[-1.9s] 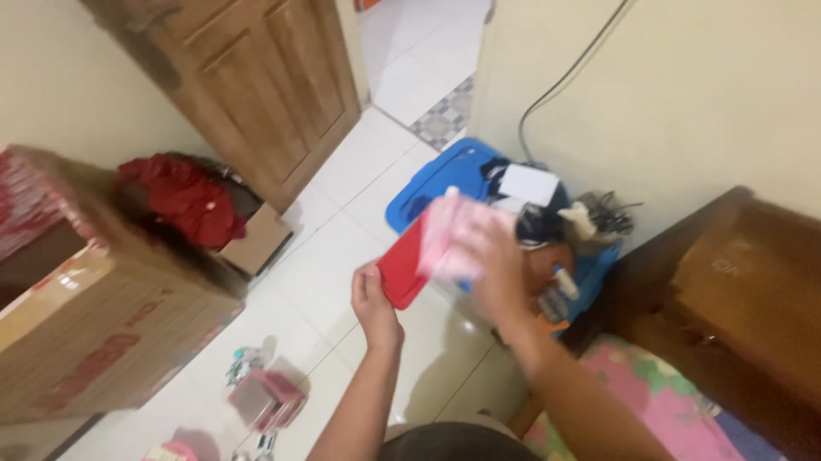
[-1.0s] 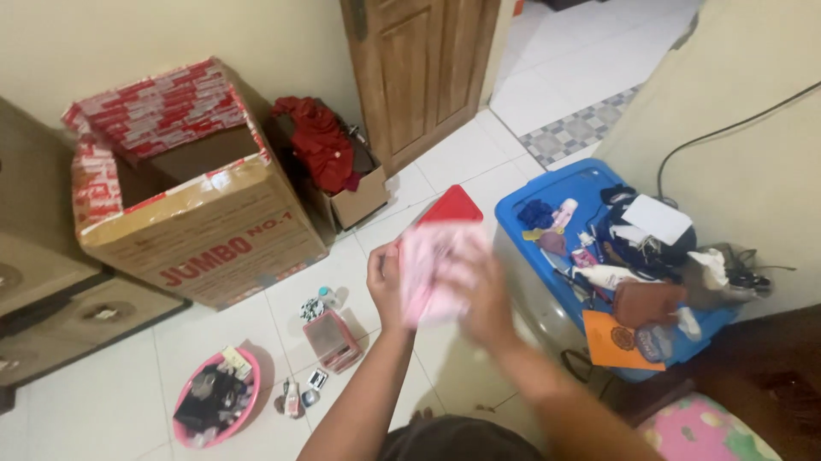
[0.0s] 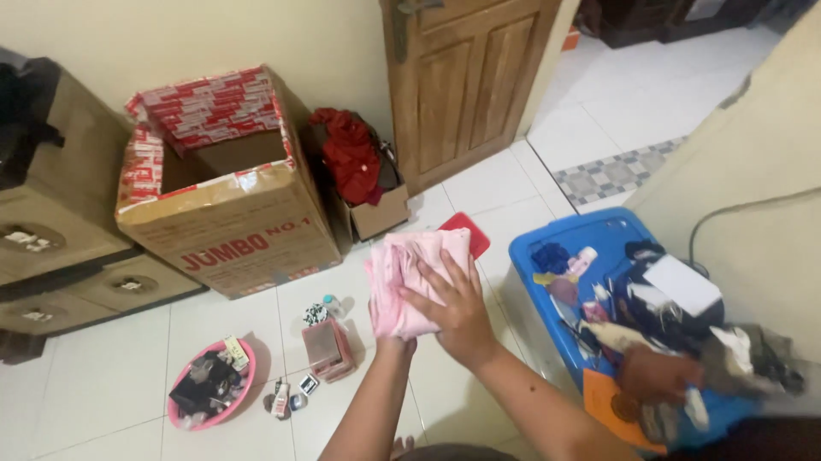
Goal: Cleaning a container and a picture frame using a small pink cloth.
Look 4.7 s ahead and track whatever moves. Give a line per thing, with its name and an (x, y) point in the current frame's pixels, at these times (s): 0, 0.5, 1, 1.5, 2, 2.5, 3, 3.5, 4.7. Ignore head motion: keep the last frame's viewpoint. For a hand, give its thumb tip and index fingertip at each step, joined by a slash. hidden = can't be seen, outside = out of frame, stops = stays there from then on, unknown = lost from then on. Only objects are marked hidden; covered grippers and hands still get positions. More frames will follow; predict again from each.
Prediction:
small pink cloth: (416, 279) (426, 263) (424, 264) (462, 235) (546, 229) (503, 249) (462, 252) (443, 271) (464, 235)
clear plastic container: hidden hidden hidden (409, 290) (420, 274) (422, 276) (421, 294) (416, 304) (425, 279)
red container lid: (449, 246) (448, 236) (454, 249) (424, 270) (429, 259) (435, 259) (443, 285) (437, 306) (407, 260)
left hand: (384, 282)/(405, 266) (367, 279)/(390, 260) (427, 293)/(403, 255) (425, 299)/(392, 265) (420, 295)/(391, 261) (431, 294)/(400, 261) (439, 308)/(417, 264) (437, 309)/(422, 269) (407, 272)/(392, 271)
right hand: (424, 307)/(403, 289) (437, 300)/(412, 277) (446, 299)/(418, 267) (502, 266)/(500, 228) (538, 260)/(541, 230) (516, 263)/(503, 240) (486, 277)/(474, 249) (463, 294)/(449, 268) (484, 267)/(463, 233)

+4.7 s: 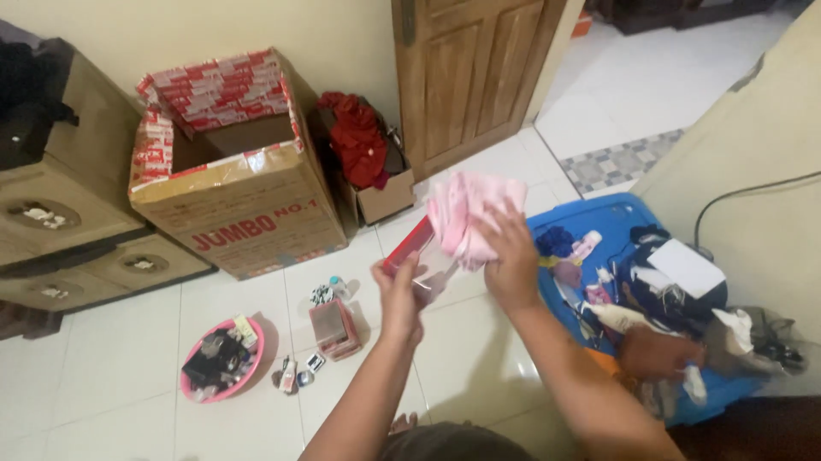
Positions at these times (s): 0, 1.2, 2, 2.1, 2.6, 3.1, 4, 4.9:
small pink cloth: (472, 218) (511, 245) (447, 247) (483, 223) (465, 236) (492, 234) (470, 257) (439, 236)
clear plastic container: (431, 264) (421, 240) (422, 288) (430, 286) (437, 279) (446, 251) (417, 280) (441, 291)
red container lid: (412, 245) (399, 225) (447, 262) (454, 268) (454, 271) (468, 255) (426, 257) (444, 297)
left hand: (412, 257)/(396, 257) (403, 250)/(373, 249) (452, 284)/(429, 248) (447, 302)/(430, 252) (448, 301)/(430, 250) (462, 269)/(431, 223) (409, 244)/(393, 240) (420, 255)/(413, 233)
right hand: (493, 251)/(472, 216) (516, 274)/(516, 237) (485, 280)/(455, 249) (511, 256)/(493, 223) (492, 270)/(481, 238) (499, 252)/(496, 231) (493, 279)/(483, 254) (481, 260)/(461, 229)

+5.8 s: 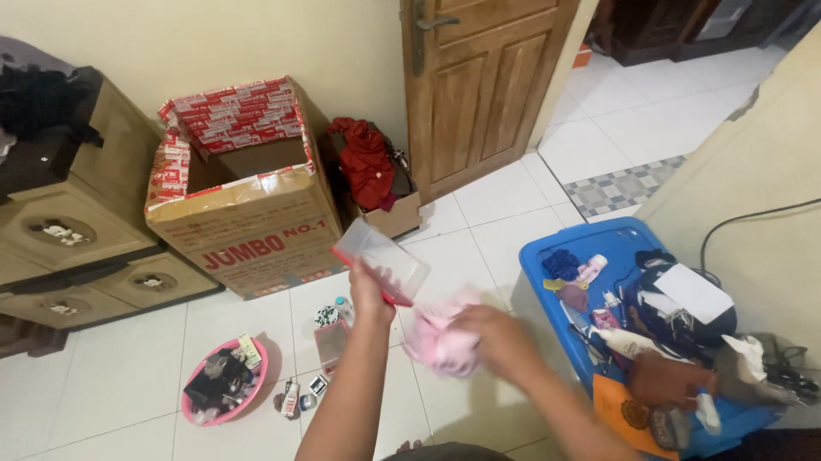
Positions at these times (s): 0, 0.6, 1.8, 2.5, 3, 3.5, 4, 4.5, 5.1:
small pink cloth: (443, 337) (448, 270) (505, 282) (492, 285) (453, 275) (510, 286) outside outside outside
clear plastic container: (384, 259) (412, 265) (485, 293) (484, 284) hidden hidden hidden outside outside
red container lid: (372, 278) (407, 289) (450, 288) (471, 281) (457, 315) (519, 310) (758, 388) outside outside
left hand: (363, 256)/(356, 254) (394, 256)/(433, 258) (471, 302)/(444, 255) (454, 274)/(451, 246) (440, 270)/(459, 265) (494, 276)/(507, 284) (667, 372)/(664, 374) (748, 435)/(741, 447) (789, 431)/(788, 434)
right hand: (476, 349)/(451, 329) (479, 297)/(472, 268) (510, 284)/(501, 262) (506, 320)/(499, 301) (478, 302)/(456, 276) (542, 315)/(529, 280) outside outside (765, 456)/outside

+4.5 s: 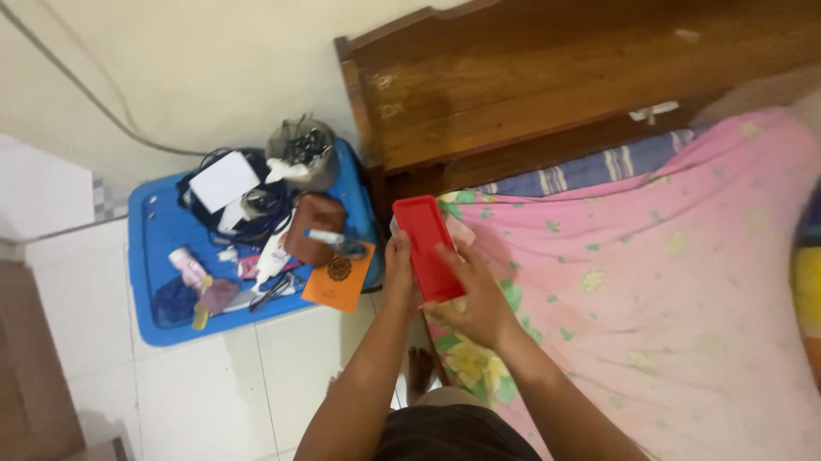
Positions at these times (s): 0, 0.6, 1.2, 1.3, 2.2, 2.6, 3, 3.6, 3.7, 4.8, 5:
clear plastic container: (408, 250) (371, 213) (290, 206) (284, 185) (427, 81) (436, 70) (436, 70) (436, 70) (436, 70) hidden hidden
red container lid: (428, 250) (393, 220) (323, 172) (329, 141) (449, 76) (460, 61) (460, 61) (460, 61) (460, 61) hidden hidden
left hand: (399, 234)/(409, 229) (395, 215)/(399, 198) (340, 194)/(376, 187) (339, 183)/(378, 171) (402, 129)/(408, 132) (399, 122)/(397, 123) (360, 105)/(353, 98) (152, 326)/(140, 315) (165, 392)/(152, 384) outside outside
right hand: (432, 297)/(452, 243) (413, 265)/(434, 224) (456, 212)/(443, 192) (474, 194)/(447, 171) (468, 142)/(460, 142) (465, 128)/(476, 121) (460, 125)/(470, 120) (303, 167)/(302, 156) (276, 206)/(274, 195) outside outside

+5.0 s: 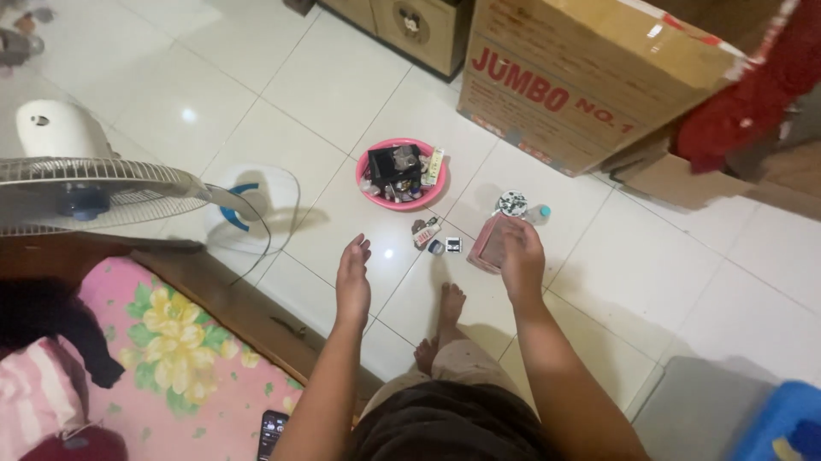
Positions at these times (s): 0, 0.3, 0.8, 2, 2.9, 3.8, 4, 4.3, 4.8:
black picture frame: (395, 164) (395, 164) (395, 164) (395, 164) (395, 164) (395, 164) (395, 164) (395, 164) (401, 109)
small black case: (382, 163) (382, 163) (382, 163) (419, 112) (465, 106) (466, 126) (465, 129) (462, 132) (458, 138)
small black box with clear plastic packet: (405, 158) (405, 158) (405, 158) (444, 106) (491, 106) (485, 130) (485, 128) (484, 135) (484, 135)
left hand: (355, 248)/(363, 238) (363, 210)/(372, 207) (403, 153)/(406, 156) (432, 122)/(406, 100) (471, 118)/(454, 94) (473, 141)/(453, 113) (472, 142)/(452, 122) (452, 117)/(450, 112) (384, 107)/(372, 108)
right hand: (509, 232)/(508, 220) (493, 208)/(493, 193) (474, 156)/(473, 154) (436, 119)/(455, 107) (479, 117)/(498, 118) (470, 142)/(492, 143) (471, 140)/(487, 142) (469, 106)/(478, 99) (429, 122)/(430, 125)

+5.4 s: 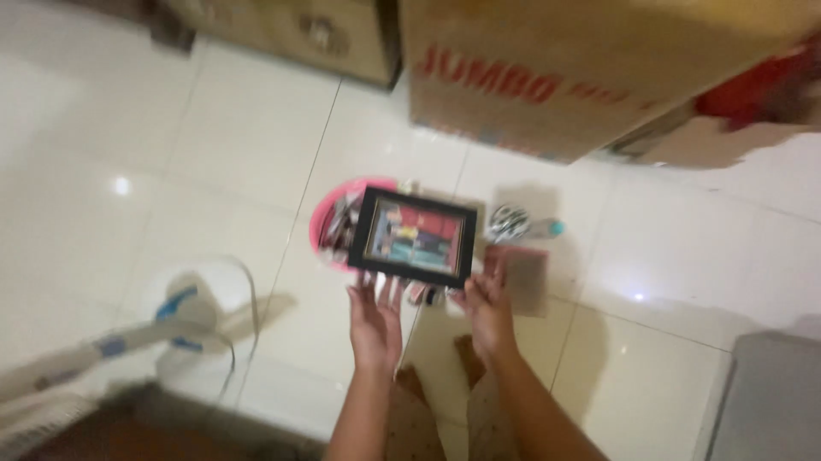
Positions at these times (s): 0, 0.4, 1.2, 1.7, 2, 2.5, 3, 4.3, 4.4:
black picture frame: (413, 237) outside hidden outside outside outside outside hidden hidden
left hand: (349, 291)/(361, 270) (590, 431)/(589, 371) outside outside outside outside outside outside outside
right hand: (471, 285)/(480, 269) outside outside outside outside outside outside outside outside

